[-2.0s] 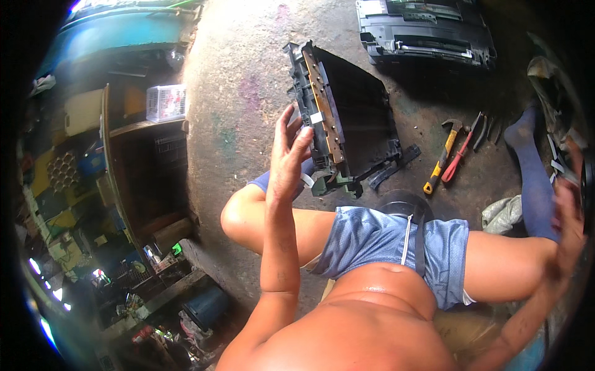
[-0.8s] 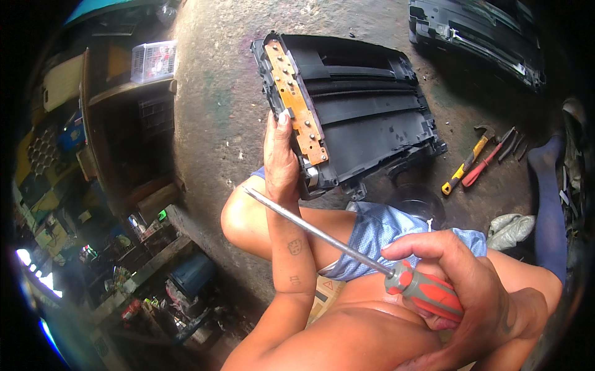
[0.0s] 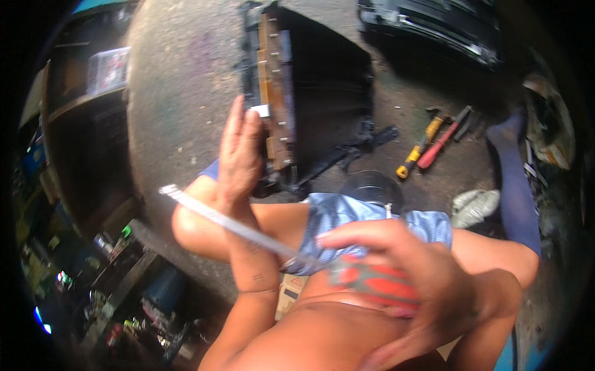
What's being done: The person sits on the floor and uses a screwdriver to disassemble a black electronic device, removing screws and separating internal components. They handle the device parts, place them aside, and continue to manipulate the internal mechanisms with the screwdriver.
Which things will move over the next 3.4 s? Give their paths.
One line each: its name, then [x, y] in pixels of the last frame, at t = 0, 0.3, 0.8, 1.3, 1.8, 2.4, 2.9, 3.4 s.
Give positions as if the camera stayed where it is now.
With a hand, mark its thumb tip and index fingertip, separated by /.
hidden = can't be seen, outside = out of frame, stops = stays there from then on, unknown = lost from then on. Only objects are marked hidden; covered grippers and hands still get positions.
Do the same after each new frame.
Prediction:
black plastic printer panel: [318, 93] [317, 92] [318, 94] [321, 96] [328, 90] [330, 97] [325, 104] [330, 103]
red and grey screwdriver: [325, 267] [373, 193] [369, 189] [371, 184] [376, 195] [383, 184] [384, 190] [399, 184]
long orange circuit board: [272, 91] [284, 94] [282, 93] [285, 93] [292, 91] [295, 92] [299, 90] [307, 92]
left hand: [251, 115]/[248, 97] [272, 112]/[274, 93] [267, 112]/[272, 97] [269, 109]/[267, 97] [270, 107]/[266, 96] [282, 107]/[284, 97] [293, 107]/[285, 93] [301, 106]/[290, 91]
right hand: outside/[324, 241] [388, 201]/[384, 189] [384, 197]/[380, 187] [388, 195]/[378, 168] [388, 188]/[380, 211] [408, 170]/[391, 180] [403, 199]/[402, 185] [422, 188]/[433, 144]

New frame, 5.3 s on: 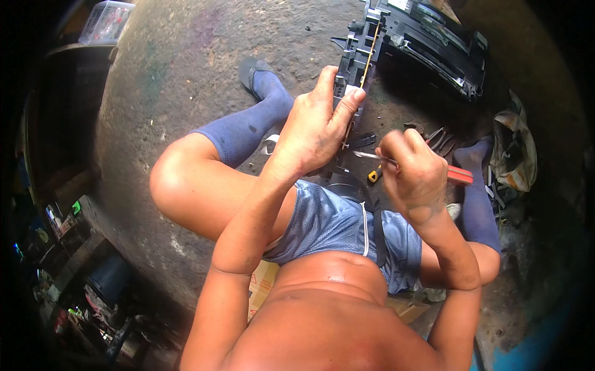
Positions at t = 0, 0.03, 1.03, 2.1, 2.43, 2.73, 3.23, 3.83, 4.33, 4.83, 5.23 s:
black plastic printer panel: [353, 79] [354, 78] [357, 80] [355, 90] [355, 86] [354, 87] [356, 88] [359, 86] [360, 92] [355, 83] [356, 91]
red and grey screwdriver: [395, 162] [398, 158] hidden [393, 182] [381, 183] [385, 182] [387, 180] [387, 184] [373, 173] [399, 188] [417, 114]
long orange circuit board: [363, 82] [364, 78] [371, 75] [339, 76] [339, 77] [338, 78] [337, 79] [345, 79] [356, 82] [341, 77] [342, 91]
left hand: [362, 91]/[337, 78] [361, 90]/[336, 77] [365, 99]/[343, 80] [327, 86]/[314, 70] [330, 87]/[317, 75] [330, 89]/[313, 74] [330, 88]/[310, 71] [339, 91]/[321, 79] [350, 97]/[331, 83] [327, 87]/[307, 59] [369, 41]/[338, 8]
right hand: [382, 154]/[389, 155] [379, 153]/[389, 153] [355, 156]/[363, 137] [401, 201]/[402, 184] [394, 196]/[390, 181] [397, 196]/[393, 182] [390, 201]/[410, 159] [396, 196]/[395, 168] [376, 182]/[384, 176] [396, 150]/[383, 140] [416, 132]/[404, 133]

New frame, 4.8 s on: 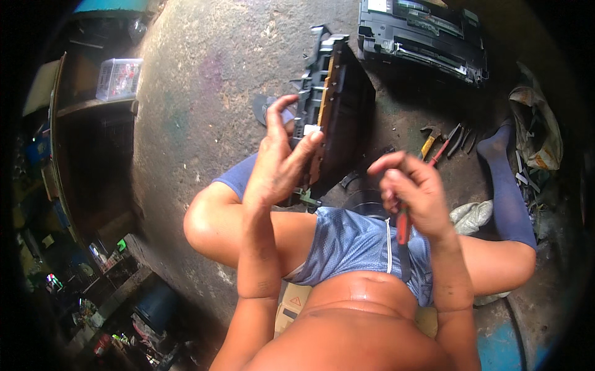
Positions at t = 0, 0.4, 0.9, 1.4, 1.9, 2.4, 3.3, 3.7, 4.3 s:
black plastic printer panel: [339, 113] [344, 120] [326, 110] [326, 107] [329, 108] stops
red and grey screwdriver: [402, 209] [417, 123] [396, 80] [395, 78] [399, 80] [403, 79] [404, 63] [411, 70] [410, 67]
long orange circuit board: [324, 111] [330, 124] [291, 118] [292, 114] [294, 115] [297, 115] [295, 123] stops
left hand: [312, 126]/[291, 101] [340, 68]/[307, 41] [316, 63]/[305, 52] [316, 61]/[307, 50] [317, 63]/[310, 50] [323, 63]/[311, 58] [319, 61]/[311, 66] [331, 61]/[318, 64] [328, 60]/[315, 64]
right hand: [392, 171]/[380, 163] [418, 143]/[409, 146] [412, 86]/[396, 69] [411, 85]/[395, 67] [414, 86]/[399, 69] [425, 80]/[403, 88] [421, 84]/[410, 42] [435, 81]/[420, 67] [420, 81]/[437, 23]

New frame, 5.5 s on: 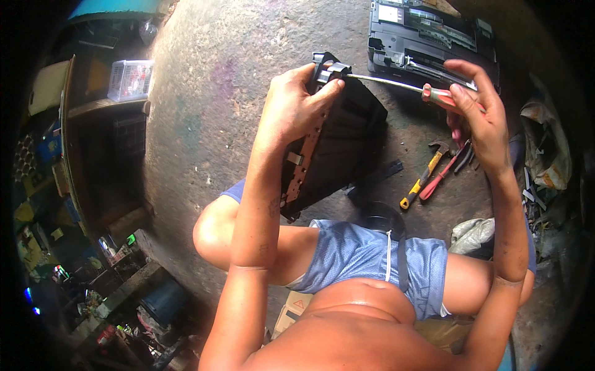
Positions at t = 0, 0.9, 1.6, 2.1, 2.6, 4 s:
black plastic printer panel: [335, 139] [336, 136] [340, 139] [339, 149] [337, 149] [373, 187]
red and grey screwdriver: [422, 91] [423, 97] [408, 96] [415, 92] [381, 81] [413, 167]
long orange circuit board: [308, 148] [311, 147] [323, 149] [329, 156] [330, 153] [388, 191]
left hand: [339, 83]/[325, 88] [341, 85]/[328, 89] [355, 83]/[334, 81] [361, 82]/[339, 80] [356, 90]/[346, 78] [433, 113]/[411, 110]
right hand: [453, 91]/[447, 70] [443, 114]/[432, 81] [409, 102]/[412, 91] [401, 90]/[405, 79] [378, 83]/[385, 80] [394, 181]/[405, 182]

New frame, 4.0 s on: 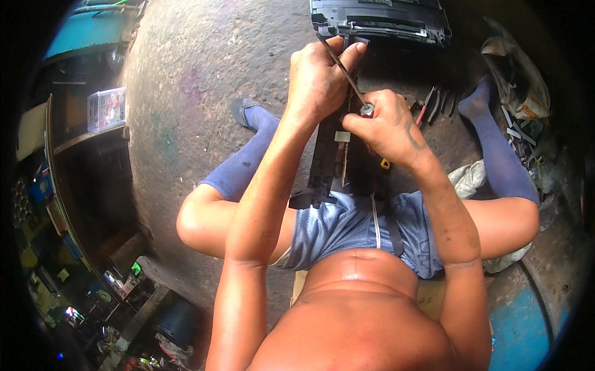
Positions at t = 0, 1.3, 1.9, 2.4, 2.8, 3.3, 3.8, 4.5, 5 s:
black plastic printer panel: [330, 134] [289, 101] [293, 100] [296, 100] [300, 105] [305, 105] [302, 105] stops
red and grey screwdriver: [363, 104] [341, 119] [344, 118] [354, 116] [363, 89] [373, 94] [366, 98] [375, 87] [367, 92]
long orange circuit board: [347, 134] [271, 99] [273, 99] [278, 99] [284, 100] [287, 100] [282, 100] [289, 102] [283, 101]
left hand: [365, 47]/[348, 55] [275, 36]/[284, 41] [280, 36]/[287, 42] [282, 36]/[290, 41] [291, 36]/[296, 42] [296, 35]/[300, 41] [291, 34]/[298, 39] stops
right hand: [346, 120]/[362, 123] [353, 128]/[333, 108] [356, 129]/[335, 107] [365, 115]/[339, 105] [372, 93]/[355, 63] [380, 113]/[363, 83] [373, 110]/[369, 101] [394, 98]/[415, 48] [391, 110]/[408, 67]

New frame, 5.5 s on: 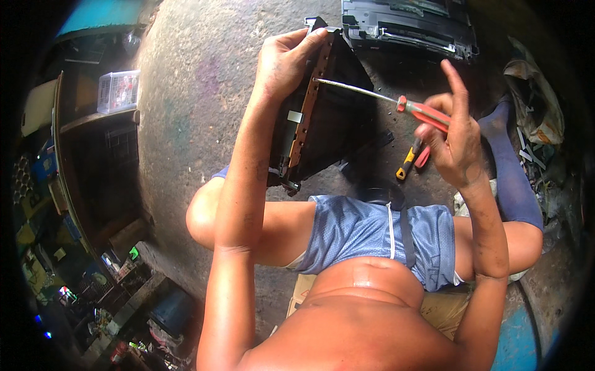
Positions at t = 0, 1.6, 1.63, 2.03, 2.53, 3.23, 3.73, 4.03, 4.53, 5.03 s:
black plastic printer panel: [327, 109] [339, 127] [339, 128] [345, 122] [349, 122] [341, 119] [331, 111] [323, 107] [322, 108] [364, 97]
red and grey screwdriver: [397, 102] [407, 105] [406, 105] [410, 105] [412, 99] [400, 141] [362, 177] [370, 160] [461, 133] [412, 90]
long orange circuit board: [309, 100] [358, 108] [358, 108] [361, 102] [366, 104] [362, 113] [349, 125] [354, 112] [463, 96] [390, 43]
left hand: [324, 32]/[326, 36] [368, 38]/[362, 38] [369, 39]/[362, 38] [366, 31]/[357, 33] [370, 33]/[361, 34] [369, 36]/[354, 33] [355, 41]/[343, 38] [332, 75]/[306, 36] [324, 74]/[277, 42] [341, 38]/[316, 17]
right hand: [418, 119]/[442, 70] [408, 116]/[411, 102] [407, 113]/[411, 102] [390, 107]/[399, 94] [383, 86]/[403, 93] [364, 94]/[372, 106] [325, 139]/[330, 137] [339, 118]/[344, 124] [465, 84]/[455, 81] [361, 21]/[349, 7]

